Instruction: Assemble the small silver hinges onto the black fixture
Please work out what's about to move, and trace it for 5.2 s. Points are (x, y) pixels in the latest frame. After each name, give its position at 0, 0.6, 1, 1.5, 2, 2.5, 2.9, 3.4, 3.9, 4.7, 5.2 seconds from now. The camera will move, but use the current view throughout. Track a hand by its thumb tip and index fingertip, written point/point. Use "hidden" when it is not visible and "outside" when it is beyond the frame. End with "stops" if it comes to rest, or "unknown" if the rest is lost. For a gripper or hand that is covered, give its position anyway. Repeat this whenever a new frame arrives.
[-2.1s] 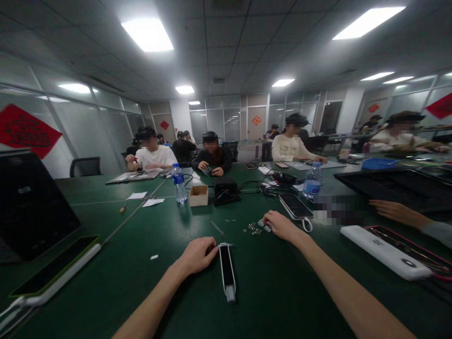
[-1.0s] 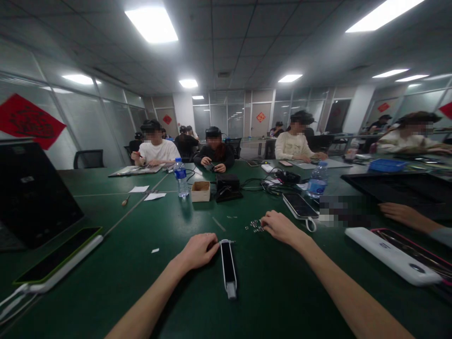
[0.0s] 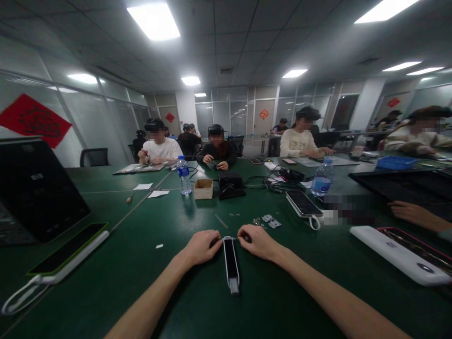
right hand: (241, 240)/(239, 240) (239, 241)/(239, 241) (237, 243)/(237, 240) (237, 242)/(235, 239) (264, 228)/(261, 228) (257, 224)/(255, 225) (242, 240)/(238, 240) (240, 243)/(239, 241) (240, 243)/(237, 241) (239, 243)/(236, 242) (238, 244)/(237, 248)

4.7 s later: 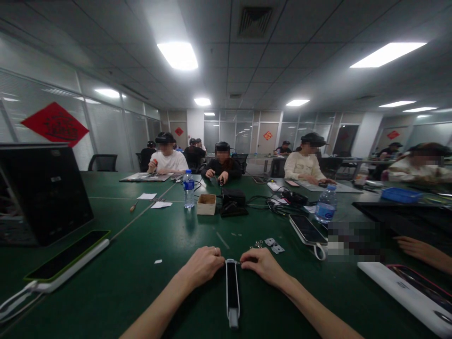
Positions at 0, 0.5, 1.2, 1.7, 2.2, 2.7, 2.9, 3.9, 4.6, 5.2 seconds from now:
black fixture with silver frame: (232, 290) (224, 287) (219, 283) (225, 286) (234, 285) stops
left hand: (224, 260)/(220, 269) (222, 260)/(226, 264) (221, 259)/(225, 263) (224, 260)/(224, 263) (226, 259)/(227, 261) stops
right hand: (242, 265)/(239, 264) (241, 266)/(240, 270) (241, 266)/(242, 267) (239, 264)/(239, 264) (263, 244)/(263, 245) (268, 251)/(270, 252) (269, 252)/(270, 256) (245, 263)/(243, 259) stops

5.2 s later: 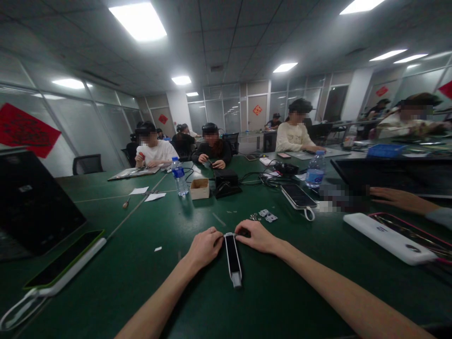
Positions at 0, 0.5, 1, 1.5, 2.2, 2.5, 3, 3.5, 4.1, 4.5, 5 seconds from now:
right hand: (237, 238)/(235, 235) (243, 232)/(241, 227) (257, 219)/(255, 220) (254, 220)/(254, 220) (250, 218)/(249, 221) (240, 233)/(239, 234) (239, 236)/(240, 236) (238, 238)/(236, 233) (237, 238)/(235, 235) (237, 237)/(235, 235) (255, 214)/(251, 213)

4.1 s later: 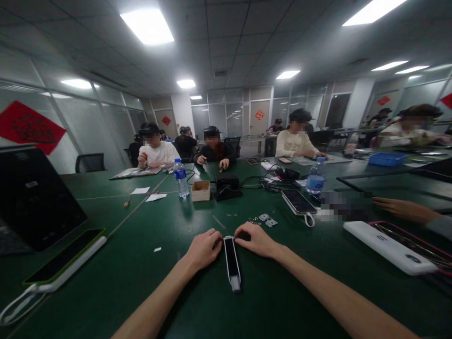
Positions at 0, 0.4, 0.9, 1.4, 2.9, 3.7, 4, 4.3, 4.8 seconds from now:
right hand: (237, 241)/(235, 238) (237, 241)/(235, 238) (255, 218)/(252, 217) (254, 219)/(253, 221) (243, 238)/(238, 239) (241, 239)/(238, 238) stops

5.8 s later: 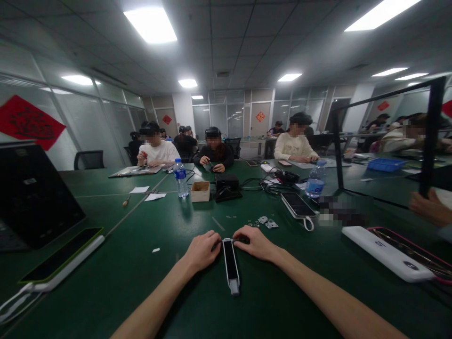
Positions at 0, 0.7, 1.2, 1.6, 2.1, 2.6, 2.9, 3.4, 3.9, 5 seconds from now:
right hand: (236, 243)/(233, 240) (233, 241)/(231, 240) (232, 243)/(229, 236) (233, 241)/(227, 236) (233, 246)/(229, 233) (236, 242)/(231, 237) (239, 244)/(233, 236) (257, 221)/(252, 219) (254, 225)/(248, 224) (239, 232)/(235, 234)

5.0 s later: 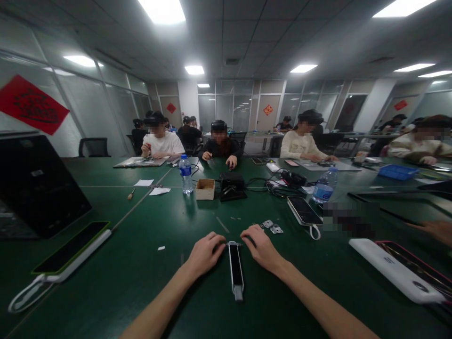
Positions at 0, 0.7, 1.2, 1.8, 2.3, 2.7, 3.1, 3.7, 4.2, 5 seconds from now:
left hand: (223, 245)/(226, 244) (229, 246)/(230, 245) (220, 246)/(221, 247) (227, 249)/(227, 248) (226, 252)/(227, 247) (226, 250)/(227, 245) (226, 251)/(228, 246) (232, 249)/(232, 247) (220, 242)/(223, 242) (221, 246)/(225, 246)
right hand: (245, 239)/(241, 240) (233, 245)/(229, 244) (247, 246)/(244, 244) (243, 249)/(241, 248) (268, 224)/(264, 223) (261, 229)/(260, 230) (261, 226)/(260, 227) (236, 245)/(234, 248) (246, 242)/(242, 239) (243, 249)/(240, 249)

